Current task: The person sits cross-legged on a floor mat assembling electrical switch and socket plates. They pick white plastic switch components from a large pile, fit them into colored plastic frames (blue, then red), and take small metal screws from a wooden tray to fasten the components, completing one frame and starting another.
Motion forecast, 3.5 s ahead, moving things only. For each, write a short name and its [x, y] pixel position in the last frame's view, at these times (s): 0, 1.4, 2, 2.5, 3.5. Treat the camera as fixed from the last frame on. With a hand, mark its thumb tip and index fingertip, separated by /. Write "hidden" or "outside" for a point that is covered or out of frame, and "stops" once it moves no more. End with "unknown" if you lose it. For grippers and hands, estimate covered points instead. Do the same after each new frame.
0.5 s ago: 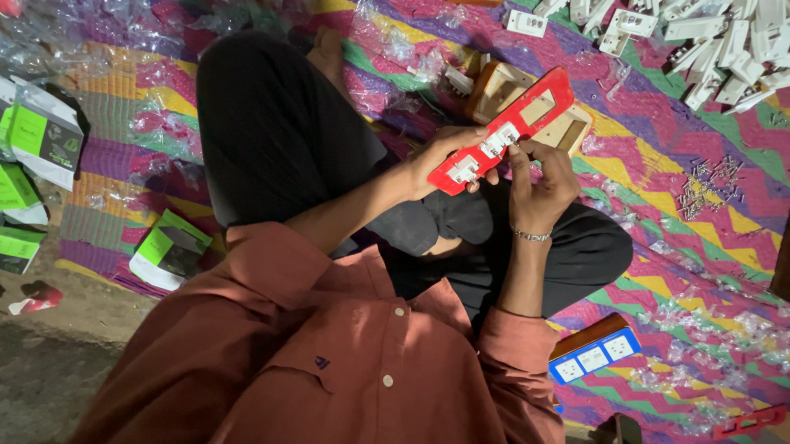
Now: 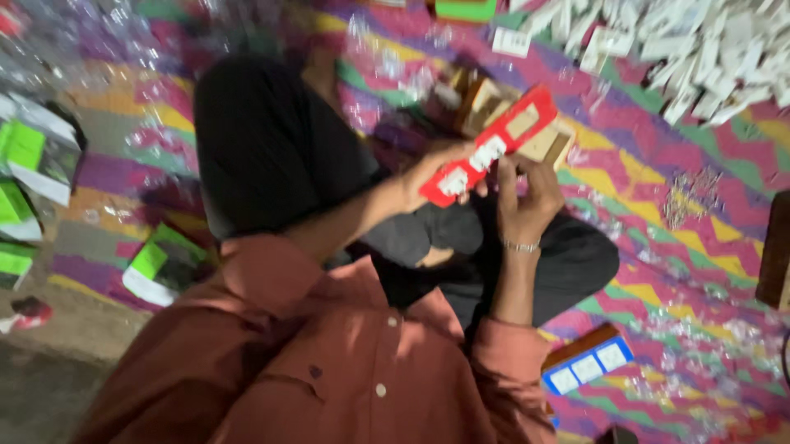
left hand: [465, 145]/[489, 160] [468, 141]/[487, 143] [470, 140]/[494, 137] [472, 143]/[494, 140] [470, 138]/[490, 143]
right hand: [507, 159]/[512, 159] [503, 151]/[509, 146] [502, 151]/[508, 145] [507, 146]/[508, 152] [512, 142]/[503, 151]

